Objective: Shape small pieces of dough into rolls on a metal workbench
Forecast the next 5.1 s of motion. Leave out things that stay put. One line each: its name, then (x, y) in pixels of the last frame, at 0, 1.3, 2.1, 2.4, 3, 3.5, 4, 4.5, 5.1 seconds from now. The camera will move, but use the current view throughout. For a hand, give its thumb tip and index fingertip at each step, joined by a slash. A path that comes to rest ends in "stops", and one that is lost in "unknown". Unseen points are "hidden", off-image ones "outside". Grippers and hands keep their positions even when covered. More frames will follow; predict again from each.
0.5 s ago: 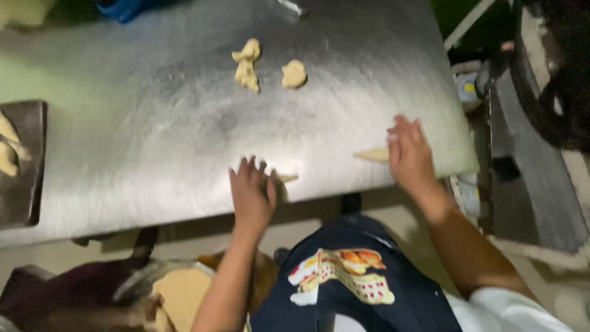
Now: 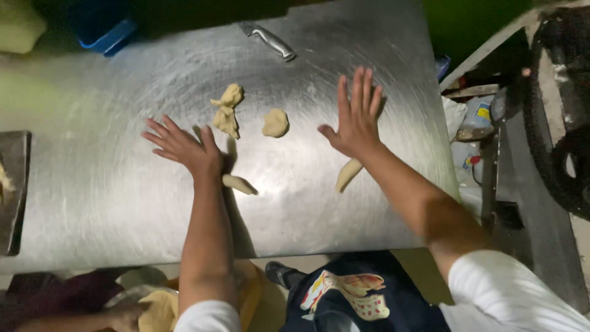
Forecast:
small dough piece: (275, 123) (274, 120) (363, 198) (360, 205) (354, 222) (342, 212) (331, 201) (320, 191) (351, 203)
small dough piece: (226, 121) (226, 121) (233, 155) hidden hidden hidden hidden hidden (235, 228)
left hand: (205, 125)/(162, 116) outside (233, 152)/(224, 147) (241, 198)/(236, 194) (246, 197)/(231, 196) (246, 188)/(224, 160) (254, 221)/(244, 201) (240, 168)/(219, 147) (227, 232)/(223, 225)
right hand: (313, 126)/(343, 77) (257, 148)/(257, 110) (347, 211)/(349, 180) (354, 179)/(354, 159) (332, 199)/(355, 206) (323, 150)/(331, 132) (332, 220)/(324, 189) (308, 181)/(314, 152) (355, 200)/(362, 194)

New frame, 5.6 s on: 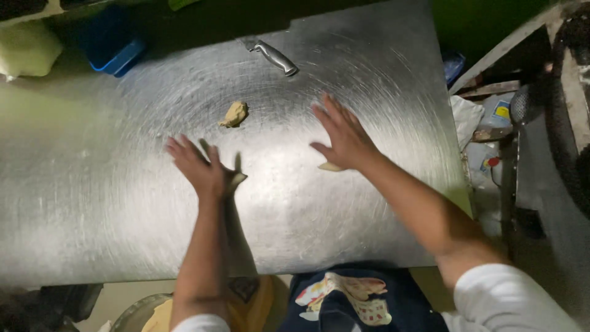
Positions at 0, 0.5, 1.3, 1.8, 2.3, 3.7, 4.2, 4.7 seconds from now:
small dough piece: (332, 166) (337, 180) (172, 306) hidden hidden hidden hidden hidden
small dough piece: (236, 178) (245, 206) (186, 312) hidden hidden hidden hidden hidden
small dough piece: (235, 114) (235, 114) (235, 114) (225, 128) (309, 179) (296, 196) (286, 163) (312, 210)
left hand: (216, 147)/(182, 136) (254, 198)/(219, 176) (186, 305)/(169, 299) outside (193, 238)/(165, 225) (187, 241)/(172, 229) (186, 240)/(173, 227) (191, 241)/(171, 230)
right hand: (311, 144)/(315, 108) (331, 165)/(334, 144) (246, 190)/(253, 151) (226, 130)/(217, 122) (309, 218)/(302, 184) (283, 199)/(282, 153) (255, 134)/(266, 91) (306, 222)/(305, 201)

